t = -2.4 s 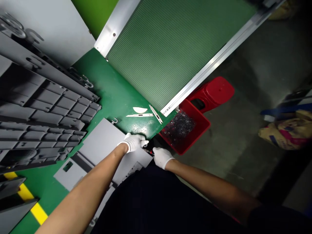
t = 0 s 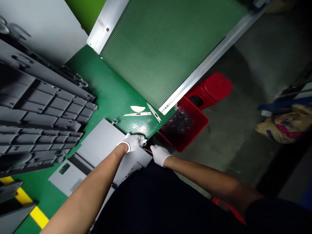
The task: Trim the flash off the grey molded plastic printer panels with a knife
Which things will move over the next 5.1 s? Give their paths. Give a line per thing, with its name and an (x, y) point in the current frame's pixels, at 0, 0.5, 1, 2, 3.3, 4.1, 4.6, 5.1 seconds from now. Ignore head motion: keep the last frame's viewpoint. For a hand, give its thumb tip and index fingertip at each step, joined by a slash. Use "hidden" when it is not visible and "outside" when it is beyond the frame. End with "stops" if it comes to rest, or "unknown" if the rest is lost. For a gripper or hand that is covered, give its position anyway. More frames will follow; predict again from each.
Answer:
grey molded plastic printer panel: (97, 159) (97, 159) (108, 166) (105, 167) (104, 169) hidden hidden hidden
red and black cutting pliers: (148, 150) (153, 149) (155, 143) (117, 130) (146, 135) (166, 148) (158, 139) (122, 146)
left hand: (149, 142)/(143, 143) (150, 137)/(146, 142) (118, 115)/(114, 120) (115, 120)/(112, 125) (114, 116)/(113, 121) unknown
right hand: (156, 155)/(153, 152) (156, 152)/(157, 151) (152, 145)/(156, 150) (114, 132)/(124, 136) (146, 135)/(147, 146) (167, 145)/(167, 155) (158, 140)/(160, 150) (119, 146)/(129, 150)

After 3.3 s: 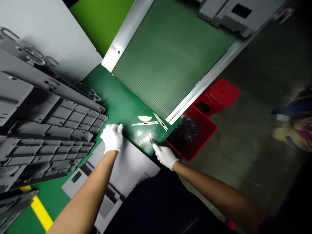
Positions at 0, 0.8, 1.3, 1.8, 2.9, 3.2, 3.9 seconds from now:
grey molded plastic printer panel: (116, 179) hidden hidden hidden (105, 192) (103, 194) (104, 197)
red and black cutting pliers: (155, 144) (175, 157) (167, 148) (133, 154) (119, 150) (118, 152) (119, 149)
right hand: (155, 144)/(156, 156) (176, 154)/(177, 165) (167, 149)/(170, 159) (129, 155)/(138, 159) (114, 153)/(124, 157) (114, 155)/(125, 156) (111, 153)/(125, 153)

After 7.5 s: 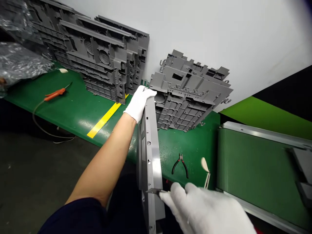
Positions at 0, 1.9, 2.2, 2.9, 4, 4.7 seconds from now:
grey molded plastic printer panel: (151, 166) (152, 161) (150, 156) (145, 142) (145, 146) (144, 146)
slim metal utility knife: (158, 192) (168, 180) (167, 125) (146, 92) (143, 92) (143, 99)
left hand: (158, 93)/(148, 94) (156, 92)/(148, 93) (158, 88)/(150, 95) (141, 77)/(139, 92) (143, 81)/(142, 91) (140, 79)/(139, 92)
right hand: (171, 194)/(182, 204) (159, 189)/(172, 190) (176, 129)/(180, 145) (147, 92)/(159, 105) (142, 94)/(158, 103) (143, 101)/(156, 109)

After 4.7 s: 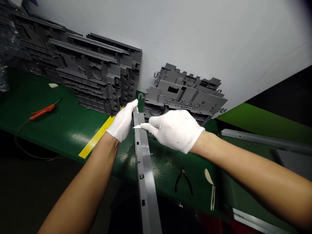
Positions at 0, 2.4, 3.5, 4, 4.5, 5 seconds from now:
grey molded plastic printer panel: (146, 175) (168, 200) (152, 191) (150, 191) (150, 191) (155, 184)
slim metal utility knife: (142, 127) (163, 159) (166, 217) (166, 224) (166, 233) (177, 145)
right hand: (141, 126)/(155, 130) (152, 190)/(172, 197) (179, 225)/(191, 233) unknown

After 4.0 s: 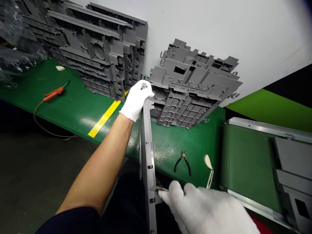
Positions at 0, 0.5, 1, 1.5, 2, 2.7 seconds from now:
grey molded plastic printer panel: (148, 162) (147, 163) (152, 157) (145, 149) (146, 149) (149, 149)
slim metal utility knife: (159, 187) (158, 192) (174, 119) (150, 95) (151, 95) (153, 96)
left hand: (152, 95)/(151, 91) (152, 95)/(150, 91) (160, 86)/(157, 91) (147, 76)/(151, 92) (147, 75)/(152, 91) (149, 77)/(155, 91)

